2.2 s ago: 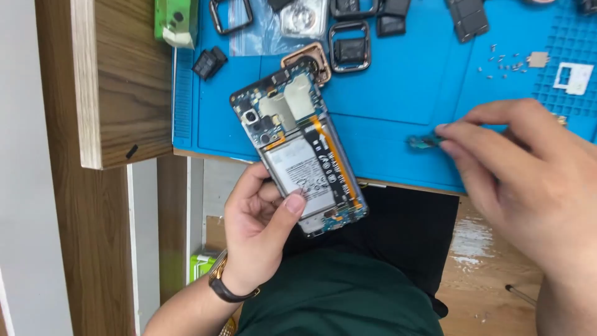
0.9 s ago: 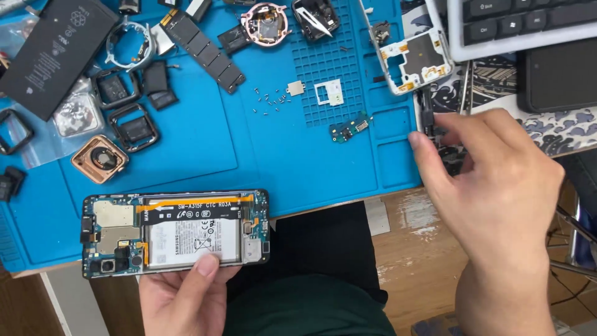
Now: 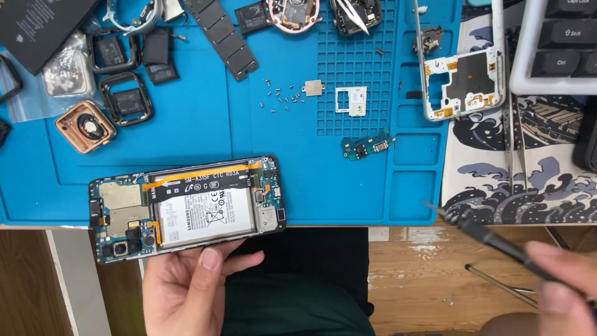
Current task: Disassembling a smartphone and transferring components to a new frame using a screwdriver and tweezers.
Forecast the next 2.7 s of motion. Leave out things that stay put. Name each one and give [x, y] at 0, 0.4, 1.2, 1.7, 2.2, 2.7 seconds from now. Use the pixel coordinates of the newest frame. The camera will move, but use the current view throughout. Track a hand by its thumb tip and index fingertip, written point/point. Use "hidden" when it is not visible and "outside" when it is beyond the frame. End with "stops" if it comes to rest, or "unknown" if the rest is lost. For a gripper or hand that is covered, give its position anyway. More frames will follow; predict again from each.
opened smartphone with exposed battery: [188, 209] [197, 213] [201, 202] [199, 200] [194, 200] [194, 200]
small green charging port board: [368, 146] [368, 146] [374, 174] [357, 173] stops
black precision screwdriver: [508, 250] [484, 247] [428, 212] [412, 150] [486, 132] [403, 132]
white SIM card tray: [351, 101] [351, 101] [351, 101] [351, 101] [426, 129] [346, 124]
left hand: [211, 251]/[183, 201] [207, 251]/[218, 233] [210, 245]/[232, 246] [210, 240]/[242, 257] [84, 316]/[129, 268] [43, 231]/[64, 210]
right hand: [529, 311]/[507, 246] [423, 234]/[418, 210] [395, 187]/[395, 168] [392, 143]/[386, 95] [435, 136]/[447, 133] [374, 128]/[370, 117]

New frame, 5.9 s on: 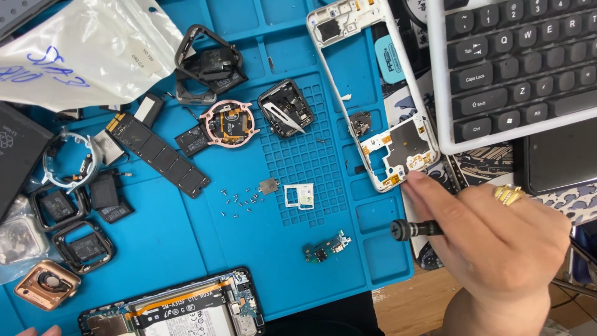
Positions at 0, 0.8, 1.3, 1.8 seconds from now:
black precision screwdriver: [424, 229] [472, 269] hidden hidden
white phone midframe: [371, 91] [391, 114] [403, 97] [414, 81]
right hand: [406, 184]/[416, 174] [434, 210]/[436, 194] unknown

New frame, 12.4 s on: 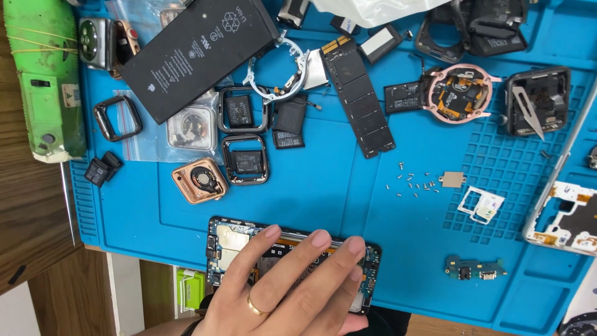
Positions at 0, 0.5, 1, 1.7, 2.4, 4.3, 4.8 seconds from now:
black precision screwdriver: hidden hidden [541, 217] [561, 204] outside [437, 289] [418, 292]
left hand: [371, 327]/[362, 277] [367, 315]/[361, 256] [352, 317]/[355, 258] outside/[354, 275] outside unknown

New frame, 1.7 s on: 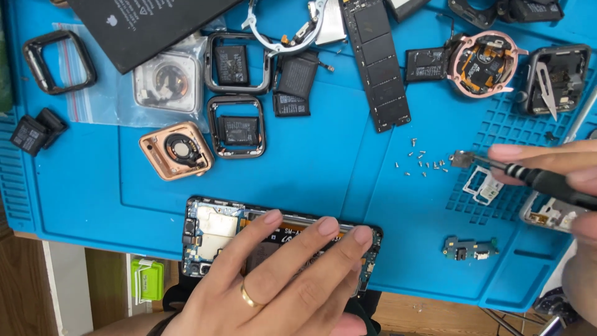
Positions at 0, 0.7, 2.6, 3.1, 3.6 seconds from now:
black precision screwdriver: [550, 183] outside [451, 263] [438, 267] [503, 250]
left hand: outside/[369, 253] outside unknown
right hand: [569, 220]/[551, 183] outside/[572, 311] [484, 290]/[481, 250] [460, 296]/[474, 253] [478, 255]/[492, 221]

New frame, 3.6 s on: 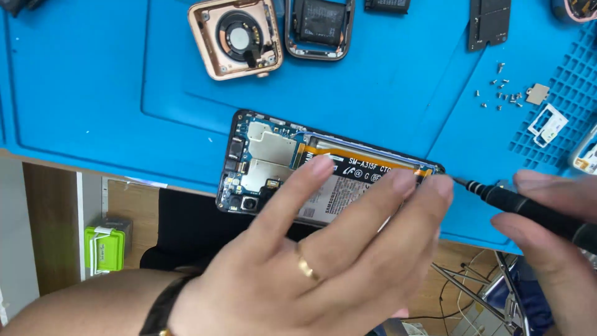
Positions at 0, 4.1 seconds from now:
left hand: [438, 276]/[442, 192] [430, 294]/[409, 195]
right hand: [507, 216]/[521, 184] [404, 232]/[431, 175]

